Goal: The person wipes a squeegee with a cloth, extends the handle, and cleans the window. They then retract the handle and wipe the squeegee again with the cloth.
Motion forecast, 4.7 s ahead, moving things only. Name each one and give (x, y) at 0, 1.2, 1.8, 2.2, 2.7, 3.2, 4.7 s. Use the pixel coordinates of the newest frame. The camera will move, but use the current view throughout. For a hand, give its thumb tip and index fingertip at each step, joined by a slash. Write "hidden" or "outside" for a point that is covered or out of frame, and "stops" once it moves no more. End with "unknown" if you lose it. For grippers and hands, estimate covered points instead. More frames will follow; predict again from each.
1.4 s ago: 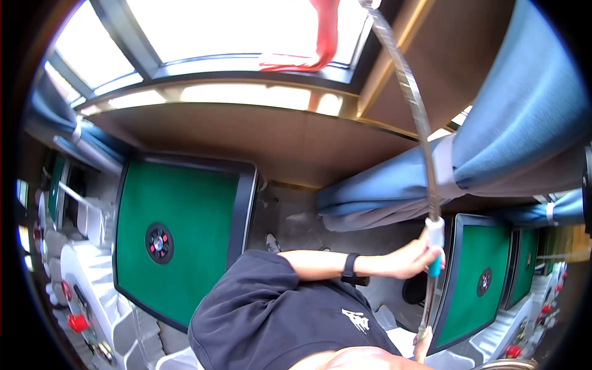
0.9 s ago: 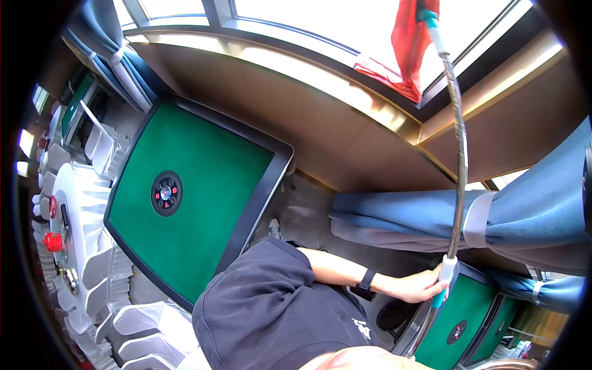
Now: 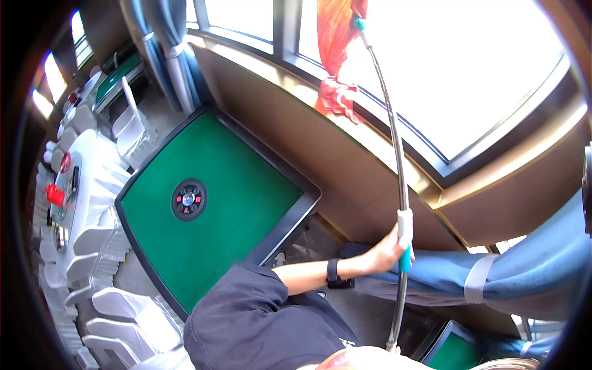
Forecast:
long-handled yellow squeegee: (403, 199) (403, 155) (393, 152) (412, 209) (397, 233) (388, 214) (392, 225)
red cloth: (335, 51) outside (329, 95) (288, 131) (265, 152) (258, 252) (288, 307)
left hand: (410, 238)/(413, 231) (412, 213)/(409, 208) (376, 218)/(375, 197) (310, 135)/(310, 137) (238, 152)/(246, 146) (243, 250)/(245, 242) (281, 293)/(264, 278)
right hand: (402, 338)/(386, 346) (382, 303)/(368, 308) (376, 177)/(380, 171) (387, 203)/(384, 210) (383, 222)/(380, 227) (377, 210)/(383, 202) (381, 221)/(382, 222)

